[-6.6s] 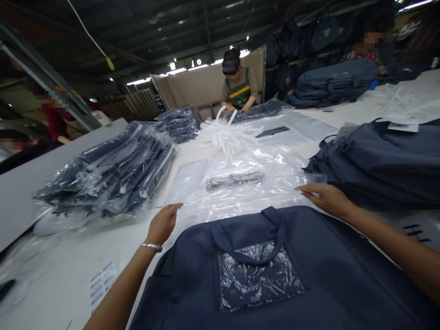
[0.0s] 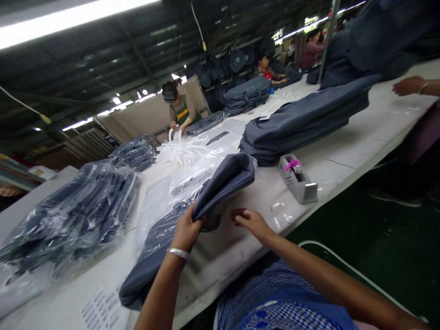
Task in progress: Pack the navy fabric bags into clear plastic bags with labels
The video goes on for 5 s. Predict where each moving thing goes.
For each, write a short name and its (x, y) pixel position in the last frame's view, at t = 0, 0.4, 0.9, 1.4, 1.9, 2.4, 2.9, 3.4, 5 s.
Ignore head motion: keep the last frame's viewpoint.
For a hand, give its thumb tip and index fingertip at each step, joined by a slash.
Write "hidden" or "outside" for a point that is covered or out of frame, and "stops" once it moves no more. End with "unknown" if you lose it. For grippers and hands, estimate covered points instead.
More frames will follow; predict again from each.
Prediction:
navy fabric bag: (189, 220) (178, 202) (182, 209) (187, 223) (201, 209) (205, 211) (200, 204) (187, 212) (199, 199)
clear plastic bag: (186, 211) (184, 198) (184, 204) (192, 212) (220, 199) (226, 200) (225, 207) (203, 218) (224, 211)
left hand: (204, 216)/(203, 200) (191, 196)/(187, 191) (195, 206)/(194, 193) (207, 226)/(205, 204) (165, 251)/(170, 235) (138, 274)/(142, 269) unknown
right hand: (234, 216)/(232, 212) (225, 193)/(227, 191) (223, 197)/(223, 199) (227, 237)/(228, 245) (200, 235)/(196, 249) (179, 253)/(181, 254) (175, 240)/(178, 237) (218, 213)/(221, 212) unknown

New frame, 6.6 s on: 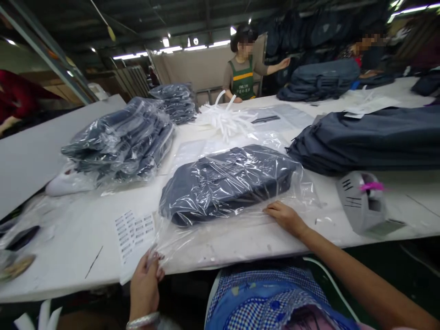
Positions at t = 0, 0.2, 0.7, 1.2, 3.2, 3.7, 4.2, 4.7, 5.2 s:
clear plastic bag: (232, 197) (237, 206) (257, 203) (229, 206) (229, 206) (234, 210) (225, 204) (227, 203) (239, 199)
white foam strip: hidden hidden hidden outside (301, 214) (394, 256) outside (335, 255) (324, 255)
left hand: (160, 254)/(156, 246) (151, 274)/(148, 266) (149, 266)/(148, 256) outside unknown
right hand: (271, 211)/(264, 211) (294, 234)/(282, 232) (268, 253)/(255, 254) unknown

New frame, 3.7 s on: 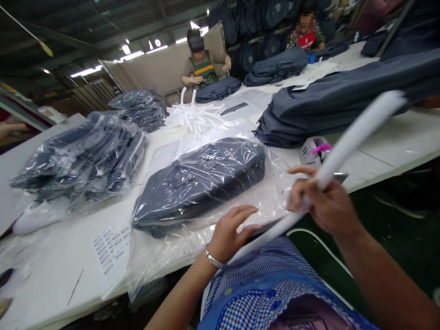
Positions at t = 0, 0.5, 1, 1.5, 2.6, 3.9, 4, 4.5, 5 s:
navy fabric bag: (201, 183) (201, 183) (201, 183) (201, 183) (200, 181) (198, 173) (198, 171) (190, 183) (190, 183)
clear plastic bag: (206, 202) (208, 199) (209, 198) (216, 190) (211, 197) (227, 197) (227, 197) (216, 196) (214, 196)
white foam strip: (309, 202) (357, 190) (290, 217) (284, 220) hidden hidden hidden hidden hidden
left hand: (256, 227)/(258, 211) (212, 217)/(217, 205) (209, 213)/(211, 212) (186, 186)/(187, 180) (206, 211)/(209, 213) (174, 210)/(166, 199) (176, 213)/(168, 201) (179, 220)/(188, 208) (193, 228)/(189, 225)
right hand: (316, 172)/(297, 168) (324, 202)/(318, 180) (309, 221)/(298, 212) (287, 223)/(277, 214) (225, 190)/(221, 193) (233, 176)/(233, 161) (235, 176)/(235, 162) (244, 209)/(234, 196) (253, 227)/(247, 222)

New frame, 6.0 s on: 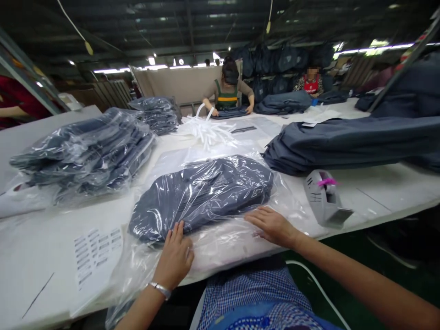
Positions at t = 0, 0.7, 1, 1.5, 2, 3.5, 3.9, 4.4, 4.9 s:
clear plastic bag: (208, 213) (209, 210) (210, 210) (209, 211) (210, 210) (202, 211) (204, 211) (203, 203) (202, 197)
left hand: (191, 249)/(190, 247) (202, 261)/(193, 238) (199, 246)/(193, 238) (198, 250)/(190, 243) (199, 255)/(196, 233) (196, 243)/(200, 243) (192, 244)/(199, 247) (194, 236)/(200, 229) (198, 201)/(192, 215)
right hand: (254, 228)/(246, 219) (261, 196)/(258, 193) (260, 226)/(249, 216) (259, 228)/(255, 229) (259, 230)/(253, 231) (273, 216)/(268, 216) (272, 207)/(268, 209) (267, 199)/(264, 200) (249, 186)/(261, 193)

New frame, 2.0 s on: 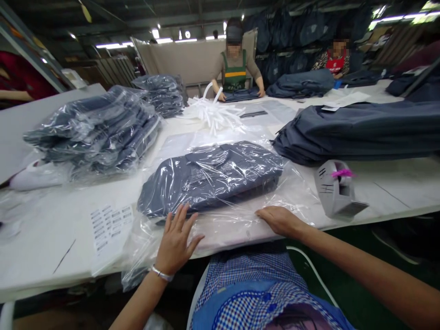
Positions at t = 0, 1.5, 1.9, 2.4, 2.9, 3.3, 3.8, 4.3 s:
clear plastic bag: (216, 195) (207, 196) (210, 196) (209, 188) (208, 183) (207, 181) (208, 182) (203, 186)
left hand: (204, 236)/(201, 216) (201, 225)/(205, 226) (197, 225)/(203, 229) (199, 219)/(205, 213) (204, 186)/(197, 199) (203, 188)/(195, 194) (199, 180)/(196, 183) (243, 190)/(242, 182)
right hand: (264, 217)/(257, 218) (279, 205)/(273, 205) (279, 196)/(275, 198) (274, 188)/(270, 189) (257, 174)/(268, 182) (256, 177)/(266, 179) stops

